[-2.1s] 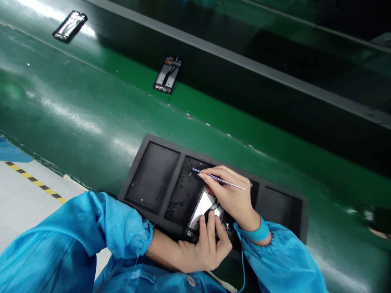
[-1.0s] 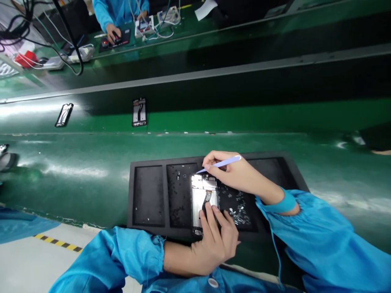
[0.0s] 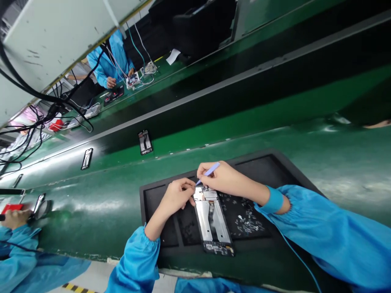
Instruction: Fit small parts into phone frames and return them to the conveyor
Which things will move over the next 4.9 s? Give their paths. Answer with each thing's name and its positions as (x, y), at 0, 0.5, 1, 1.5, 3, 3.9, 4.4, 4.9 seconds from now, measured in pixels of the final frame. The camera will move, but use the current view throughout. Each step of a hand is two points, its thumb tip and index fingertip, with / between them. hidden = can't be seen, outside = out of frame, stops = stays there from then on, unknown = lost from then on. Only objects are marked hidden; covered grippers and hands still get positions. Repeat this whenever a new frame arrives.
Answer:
purple tweezers: (208, 173) (221, 159) (230, 175) (227, 173) (258, 166) (253, 183) (252, 189) (257, 194)
phone frame with silver plate: (212, 220) (213, 220) (214, 221) (214, 221) (218, 223) (150, 153) (145, 135) (153, 147)
phone frame with silver plate: (145, 142) (145, 142) (145, 142) (145, 142) (145, 142) (145, 142) (145, 142) (171, 132)
left hand: (197, 186)/(196, 188) (196, 183)/(194, 188) (196, 184)/(194, 188) (196, 184)/(195, 188) (207, 185)/(205, 186) (156, 162)/(135, 145) (159, 135)/(150, 131) (180, 135)/(169, 130)
right hand: (204, 179)/(202, 182) (209, 163)/(210, 167) (213, 176)/(219, 183) (212, 173)/(216, 177) (237, 171)/(237, 172) (239, 184)/(238, 188) (244, 190)/(235, 190) (248, 194)/(236, 192)

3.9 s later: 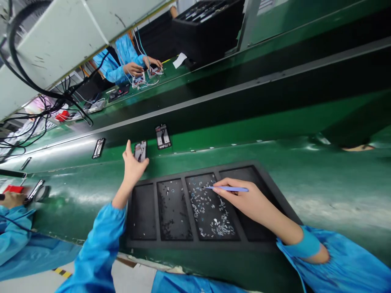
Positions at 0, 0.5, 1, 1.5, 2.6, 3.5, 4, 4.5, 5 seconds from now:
purple tweezers: (227, 189) (225, 194) (228, 198) (233, 190) (202, 192) (201, 192) (180, 200) (172, 216) (175, 221)
phone frame with silver plate: (141, 151) (139, 135) (144, 148) stops
phone frame with silver plate: (163, 137) (163, 137) (164, 133) (181, 220) (185, 216) (185, 217) (185, 224) (202, 237) (200, 241)
left hand: (147, 161)/(129, 143) (154, 135)/(146, 131) (173, 137)/(164, 132) (193, 239)/(170, 206) (209, 241)/(194, 213) (210, 240)/(193, 212) (226, 252)/(194, 215) (228, 289)/(219, 278) outside
right hand: (214, 188)/(215, 192) (218, 193)/(211, 194) (221, 198)/(210, 195) (215, 188)/(211, 188) (192, 196)/(189, 197) (190, 196)/(189, 194) (173, 205)/(172, 204) (168, 221)/(166, 221) (173, 225)/(168, 227)

